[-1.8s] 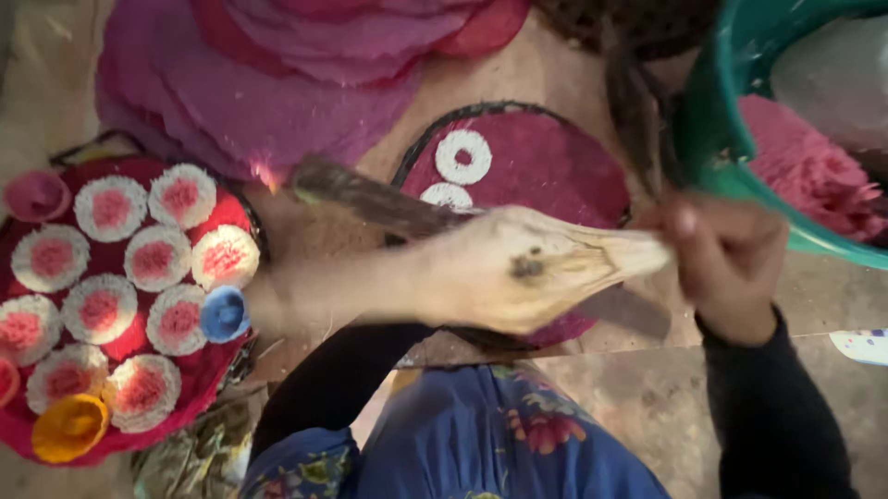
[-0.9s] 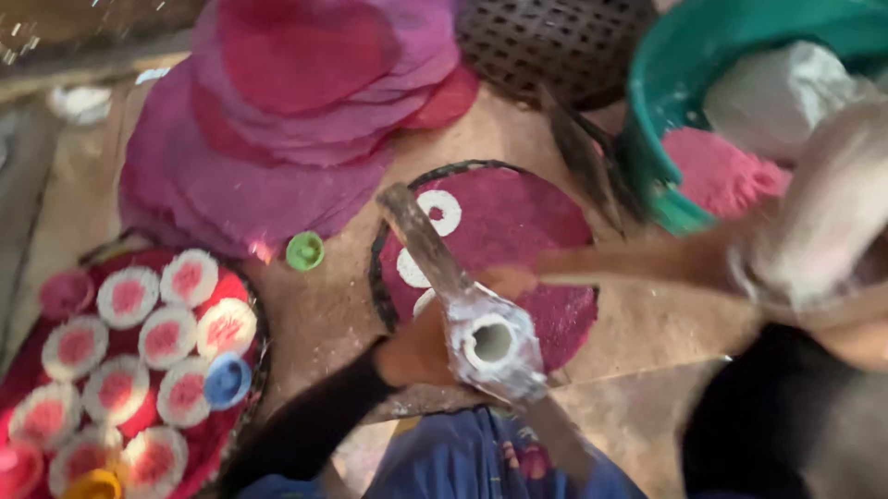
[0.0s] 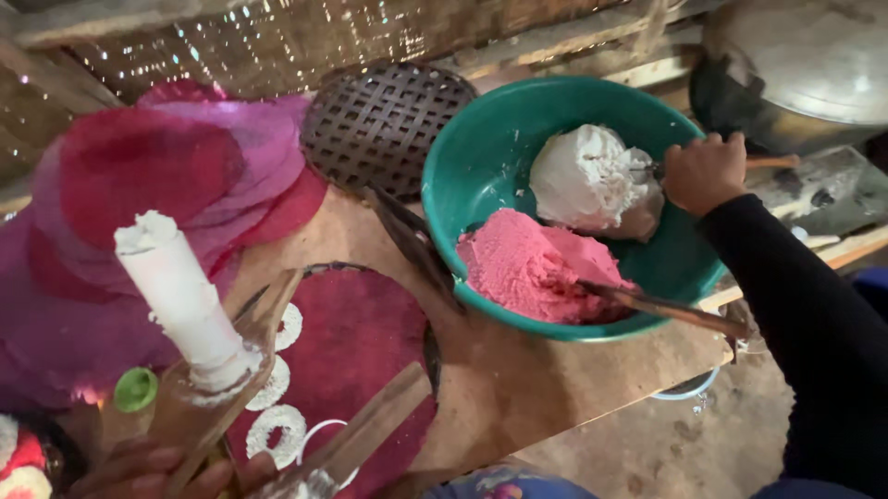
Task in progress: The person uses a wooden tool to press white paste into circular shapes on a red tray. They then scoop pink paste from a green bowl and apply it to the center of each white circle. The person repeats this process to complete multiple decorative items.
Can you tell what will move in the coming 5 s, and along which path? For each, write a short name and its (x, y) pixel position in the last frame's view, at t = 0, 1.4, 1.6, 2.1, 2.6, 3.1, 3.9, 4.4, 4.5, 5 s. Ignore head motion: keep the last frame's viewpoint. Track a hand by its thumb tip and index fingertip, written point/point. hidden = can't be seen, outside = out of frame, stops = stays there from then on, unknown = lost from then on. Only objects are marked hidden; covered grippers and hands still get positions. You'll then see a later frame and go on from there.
wooden press handle with white plunger: (222, 367) (226, 450) (238, 422) (300, 284) (262, 295) (250, 293) (313, 375) (364, 448) (383, 427) (390, 368)
wooden press handle with brass barrel: (298, 485) outside outside (381, 327) (354, 346) (326, 311) (121, 472) (220, 388) (213, 374) (289, 464)
wooden-handled spatula coated in white paste: (708, 165) (618, 142) (629, 158) (630, 251) (476, 403) (426, 363) (677, 193) hidden hidden hidden
left hand: (198, 465)/(193, 444) outside outside (389, 335)/(359, 295) (343, 329)/(309, 314) (288, 316)/(316, 289) (167, 395)/(183, 349) (272, 345)/(278, 299) (259, 364)/(261, 316) (306, 463)/(281, 436)
right hand: (660, 165)/(676, 159) (587, 170)/(578, 172) (603, 182)/(590, 185) (660, 264)/(640, 244) (458, 405)/(409, 356) (436, 382)/(432, 353) (633, 186)/(647, 166) (376, 392)/(317, 433) (406, 373)/(346, 399) (390, 434)/(388, 338)

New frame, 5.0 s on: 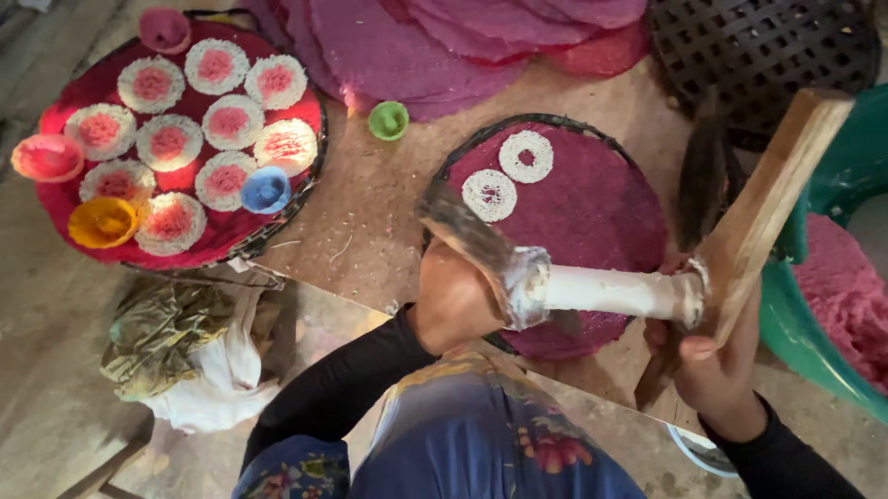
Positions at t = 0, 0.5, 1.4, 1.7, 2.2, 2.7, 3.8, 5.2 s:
wooden press handle with white plunger: (708, 291) (599, 346) (622, 281) (605, 293) (589, 299) (597, 292) (595, 228) (687, 229)
wooden press handle with brass barrel: (520, 287) (546, 350) (556, 294) (552, 304) (539, 306) (544, 293) (526, 249) (610, 238)
left hand: (535, 298)/(530, 260) (560, 364)/(547, 340) (417, 161)/(511, 131) (449, 184)/(491, 178) (450, 193)/(472, 191) (465, 176)/(481, 182) (555, 272)/(544, 239) (576, 253)/(578, 204)
right hand: (690, 348)/(698, 259) (574, 410)/(625, 296) (701, 309)/(646, 339) (670, 321)/(650, 336) (639, 324)/(624, 347) (643, 321)/(665, 350) (619, 308)/(591, 286) (720, 319)/(684, 308)

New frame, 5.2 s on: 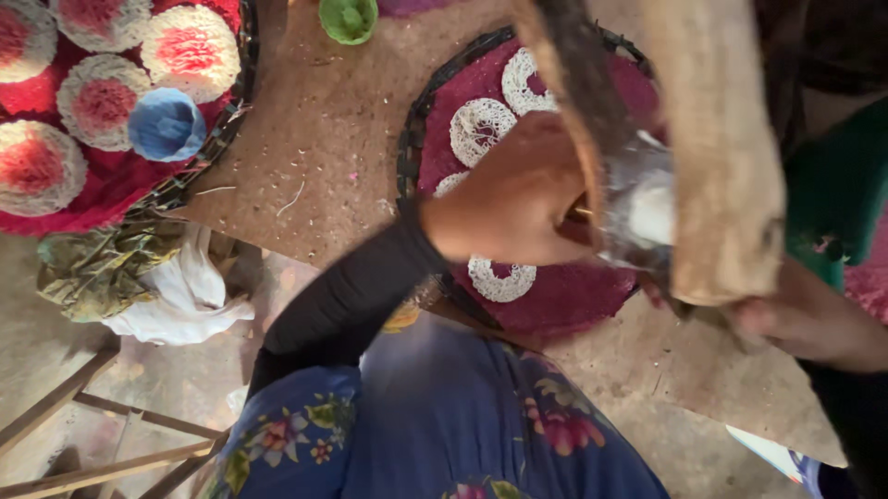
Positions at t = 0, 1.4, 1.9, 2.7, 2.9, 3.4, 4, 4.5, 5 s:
wooden press handle with white plunger: (721, 194) (617, 182) (592, 198) (472, 159) (474, 158) (466, 150) (457, 146) (437, 145) (420, 140)
wooden press handle with brass barrel: (631, 208) (566, 184) (547, 207) (287, 111) (290, 121) (305, 123) (434, 204) (425, 204) (411, 197)
thin white plastic ring mold: (503, 269) (503, 269) (503, 269) (517, 239) (521, 231) (530, 213) (527, 209) (528, 208) (593, 143)
left hand: (593, 240)/(607, 178) (489, 30)/(492, 67) (452, 40)/(470, 73) (511, 204)/(477, 137) (507, 202)/(481, 144) (500, 200)/(480, 145) (497, 203)/(479, 152) (487, 203)/(468, 152) (473, 199)/(458, 153)
right hand: (739, 313)/(691, 281) (650, 199)/(667, 250) (631, 211)/(640, 259) (525, 255)/(512, 225) (531, 247)/(518, 220) (539, 249)/(529, 223) (541, 241)/(537, 209) (521, 232)/(524, 158) (567, 171)/(650, 76)

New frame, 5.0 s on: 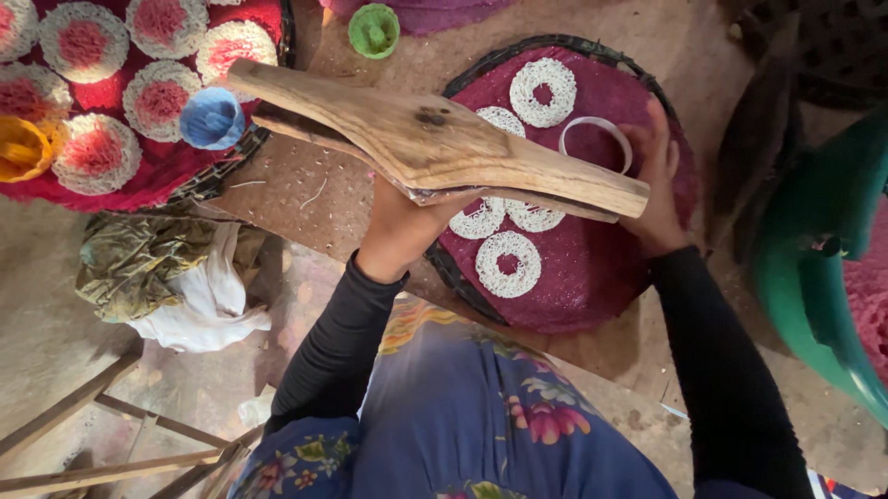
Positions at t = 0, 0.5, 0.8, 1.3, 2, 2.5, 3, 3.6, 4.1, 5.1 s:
wooden press handle with white plunger: (433, 139) (506, 234) (692, 313) (818, 470) (756, 169) (585, 80) (522, 125) (567, 154) (609, 140) (686, 72)
wooden press handle with brass barrel: (423, 191) (526, 248) (609, 293) (556, 310) (577, 343) (488, 252) (477, 287) (511, 306) (542, 269) (741, 214)
wooden-handled spatula coated in white paste: hidden hidden hidden hidden outside outside outside outside outside (871, 394)
left hand: (481, 194)/(467, 152) (538, 234)/(554, 178) (579, 285)/(618, 242) (518, 309)/(514, 285) (568, 263)/(625, 178) (458, 189)/(473, 124) (420, 232)/(444, 180) (457, 255)/(488, 203) (531, 235)/(544, 179) (768, 178)/(739, 140)
right hand: (572, 175)/(650, 88) (695, 200)/(681, 160) outside/(872, 30) (780, 419)/outside (778, 348)/(843, 291) outside outside outside outside (761, 303)/(780, 308)

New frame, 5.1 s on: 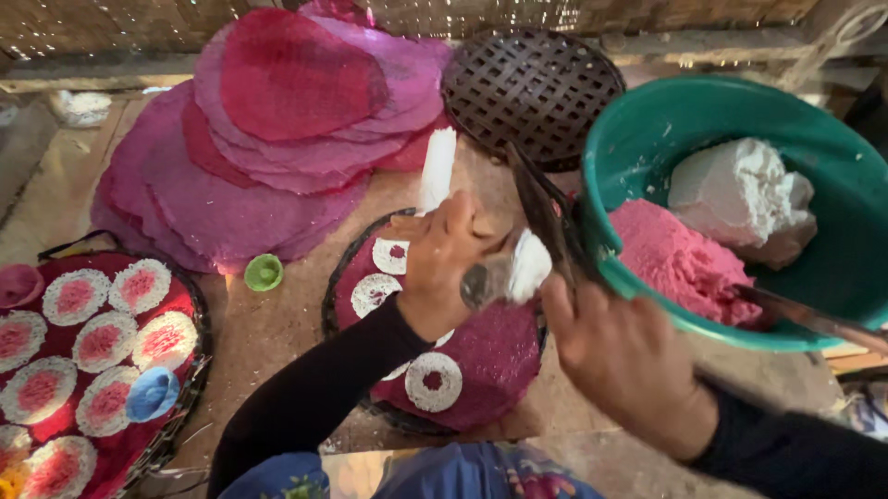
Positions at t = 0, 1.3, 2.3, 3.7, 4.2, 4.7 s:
wooden press handle with white plunger: (433, 215) (455, 164) (526, 361) (469, 291) (482, 131) (605, 263)
wooden press handle with brass barrel: (519, 268) (486, 212) (398, 256) (420, 307) (457, 148) (559, 244)
thin white plastic ring mold: (442, 271) (442, 271) (442, 271) (442, 271) (442, 271) (462, 303)
wooden-handled spatula coated in white paste: (624, 333) (735, 299) hidden hidden hidden hidden
left hand: (515, 242)/(487, 231) (523, 222)/(486, 192) (417, 303)/(441, 278) (390, 348)/(354, 327) (422, 419)/(367, 412) (321, 263)/(326, 255)
right hand: (574, 311)/(585, 308) (701, 344)/(693, 306) (522, 343)/(474, 349) (512, 346)/(470, 325) (474, 165)/(461, 170) (567, 322)/(552, 271)

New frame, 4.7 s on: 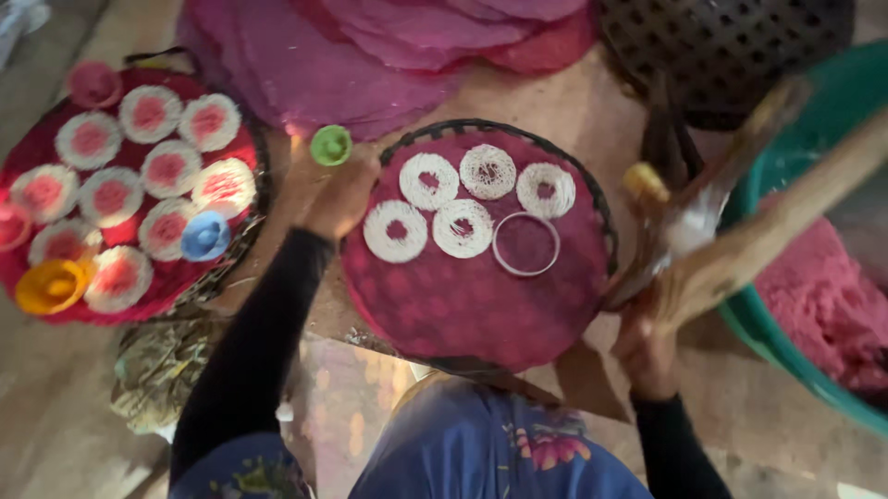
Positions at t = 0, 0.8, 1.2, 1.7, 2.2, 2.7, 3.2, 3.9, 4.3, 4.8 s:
wooden press handle with white plunger: (721, 263) (640, 311) (590, 264) (566, 273) (579, 261) (545, 276) (605, 255) (447, 254) (444, 252) (452, 252)
wooden press handle with brass barrel: (673, 222) (568, 300) (541, 280) (521, 286) (538, 274) (510, 289) (541, 259) (289, 208) (290, 208) (305, 207)
thin white plastic ring mold: (526, 244) (514, 289) (514, 289) (514, 289) (514, 289) (514, 289) (514, 289) hidden hidden hidden
left hand: (393, 155)/(399, 146) (425, 114)/(528, 109) (429, 158)/(462, 167) (427, 167)/(446, 177) (456, 158)/(468, 169) (426, 169)/(444, 174) (545, 294)/(537, 258) (460, 291)/(426, 230) stops
right hand: (643, 313)/(646, 248) (704, 387)/(658, 360) (650, 287)/(634, 320) (606, 285)/(614, 327) (620, 281)/(672, 330) (579, 293)/(621, 343) (662, 287)/(610, 305) (505, 308)/(499, 267) (504, 321)/(496, 280) (509, 323)/(519, 266)

